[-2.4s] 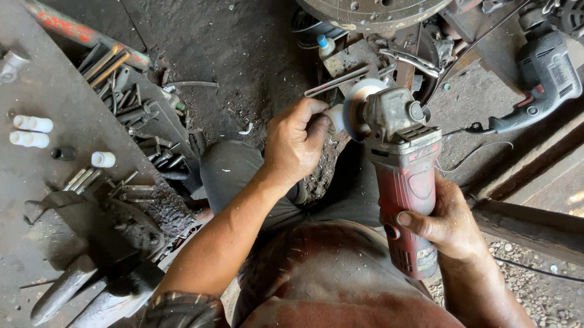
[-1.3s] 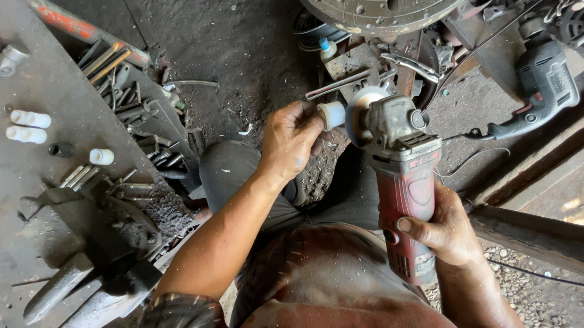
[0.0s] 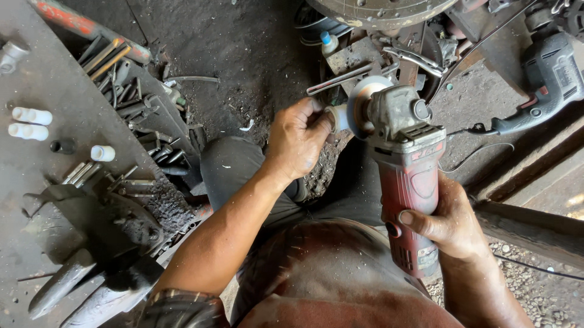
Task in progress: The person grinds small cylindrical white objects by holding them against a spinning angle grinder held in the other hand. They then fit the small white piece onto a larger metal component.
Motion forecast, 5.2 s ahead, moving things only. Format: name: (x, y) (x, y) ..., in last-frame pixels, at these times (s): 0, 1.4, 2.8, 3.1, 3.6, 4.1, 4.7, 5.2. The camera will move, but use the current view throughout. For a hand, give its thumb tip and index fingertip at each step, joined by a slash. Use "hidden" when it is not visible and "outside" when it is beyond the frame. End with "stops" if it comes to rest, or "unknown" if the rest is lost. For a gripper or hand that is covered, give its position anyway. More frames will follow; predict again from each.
red angle grinder: (406, 172) (406, 173) (408, 170) (404, 173) (408, 173) (412, 167) (424, 167) (408, 178)
white plastic bushing: (338, 118) (335, 117) (334, 116) (335, 115) (332, 114) (319, 114) (273, 103) (296, 98)
left hand: (334, 118)/(338, 115) (326, 116)/(325, 120) (324, 115)/(327, 110) (326, 113)/(329, 112) (321, 113)/(325, 108) (318, 113)/(322, 107) (278, 101)/(279, 91) (291, 102)/(296, 94)
right hand: (401, 216)/(401, 194) (403, 215)/(404, 191) (402, 215)/(404, 190) (399, 219)/(399, 192) (405, 218)/(405, 191) (406, 212)/(411, 193) (421, 213)/(419, 186) (405, 234)/(406, 205)

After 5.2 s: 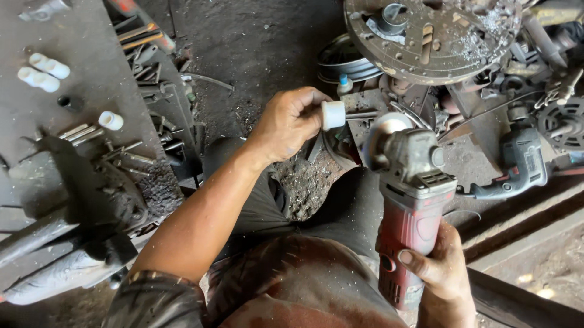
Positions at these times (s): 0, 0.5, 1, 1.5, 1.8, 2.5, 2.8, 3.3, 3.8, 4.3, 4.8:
red angle grinder: (412, 207) (402, 203) (405, 201) (411, 199) (404, 202) (404, 200) (414, 193) (419, 199) (421, 199) (414, 197) (401, 198)
white plastic bushing: (333, 114) (346, 132) (352, 139) (353, 137) (351, 135) (354, 136) (352, 135) (302, 120) (296, 115) (321, 120) (340, 140)
left hand: (327, 116)/(334, 111) (338, 130)/(329, 136) (348, 132)/(350, 134) (344, 131)/(350, 130) (341, 129)/(348, 127) (346, 129)/(352, 128) (342, 128)/(351, 123) (311, 120)/(315, 115) (300, 122)/(302, 111) (317, 123)/(320, 117) (332, 136)/(333, 133)
right hand: (402, 255)/(404, 232) (389, 249)/(394, 224) (387, 250)/(394, 228) (380, 253)/(390, 227) (377, 258)/(387, 229) (375, 256)/(386, 228) (392, 240)/(400, 219) (408, 233)/(411, 214) (411, 235)/(411, 214) (405, 240)/(404, 217) (393, 247)/(393, 223)

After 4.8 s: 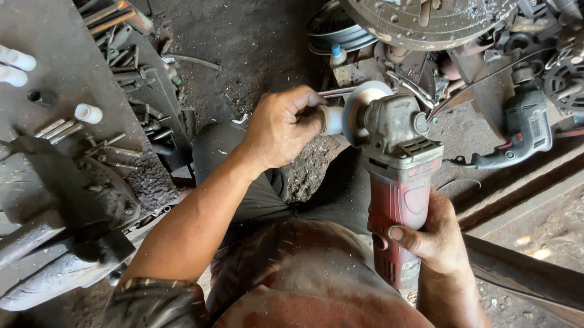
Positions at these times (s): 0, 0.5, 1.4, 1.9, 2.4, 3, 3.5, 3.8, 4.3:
red angle grinder: (400, 179) (397, 177) (424, 179) (428, 184) (463, 189) (465, 178) (492, 158) (529, 97) (535, 48)
white plastic bushing: (332, 120) (334, 124) (323, 107) (327, 104) (359, 161) (359, 174) (358, 184) (297, 163) (269, 160)
left hand: (324, 117)/(324, 114) (327, 118)/(330, 118) (323, 111)/(332, 114) (324, 111)/(329, 124) (352, 160)/(367, 146) (415, 245)/(453, 251) (354, 184)/(362, 180) (294, 161)/(303, 154) (264, 157)/(265, 148)
right hand: (393, 232)/(392, 205) (390, 229)/(393, 204) (416, 223)/(413, 199) (417, 226)/(415, 203) (425, 220)/(425, 207) (460, 178)/(439, 179) (488, 174)/(459, 160) (507, 108)/(511, 106) (499, 72)/(557, 40)

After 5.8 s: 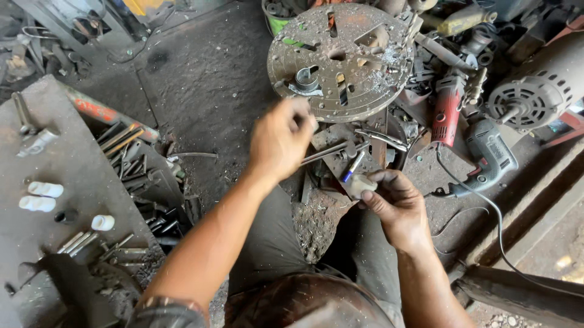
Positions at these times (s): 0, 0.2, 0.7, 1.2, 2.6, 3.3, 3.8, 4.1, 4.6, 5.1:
white plastic bushing: (361, 186) (372, 188) (377, 152) (348, 159) (330, 165) (330, 173) (330, 180) (334, 178) (333, 184) (331, 184)
dark metal clamp bracket: (306, 82) (306, 76) (344, 155) (331, 167) (328, 174) (328, 179) (329, 187) (333, 189) (333, 197) (331, 197)
left hand: (316, 123)/(311, 113) (319, 87)/(295, 62) (351, 172)/(338, 137) (336, 181)/(319, 142) (319, 180)/(320, 153) (324, 187)/(323, 167) (320, 188)/(317, 166) (327, 196)/(317, 162) (325, 199)/(318, 168) (324, 200)/(314, 166)
right hand: (364, 193)/(370, 182) (374, 195)/(378, 190) (384, 161)/(382, 157) (350, 170)/(352, 165) (333, 192)/(337, 158) (330, 192)/(338, 165) (334, 203)/(345, 175) (332, 197)/(335, 168) (332, 196)/(339, 174) (334, 199)/(340, 174)

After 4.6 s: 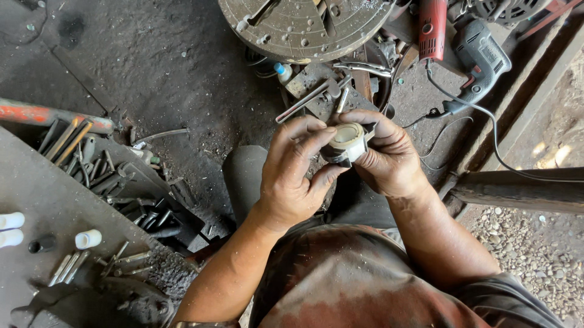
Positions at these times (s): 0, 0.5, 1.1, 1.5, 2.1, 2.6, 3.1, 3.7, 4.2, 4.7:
white plastic bushing: (348, 140) (345, 142) (356, 145) (352, 146) (336, 138) (330, 141) (324, 152) (340, 171) (331, 165) (342, 176)
dark metal clamp bracket: (345, 153) (344, 154) (351, 160) (352, 162) (331, 143) (330, 150) (315, 156) (337, 180) (322, 167) (332, 185)
left hand: (347, 163)/(333, 129) (346, 164)/(327, 127) (363, 172)/(345, 142) (362, 173)/(347, 143) (324, 155)/(309, 126) (322, 161)/(311, 129) (307, 158)/(309, 125) (362, 193)/(343, 152) (320, 174)/(317, 152) (340, 193)/(333, 171)
right hand: (345, 154)/(346, 125) (348, 157)/(348, 125) (354, 165)/(341, 130) (353, 169)/(335, 133) (336, 164)/(342, 125) (333, 170)/(341, 130) (324, 160)/(316, 158) (341, 160)/(340, 169) (326, 183)/(322, 155) (344, 171)/(337, 169)

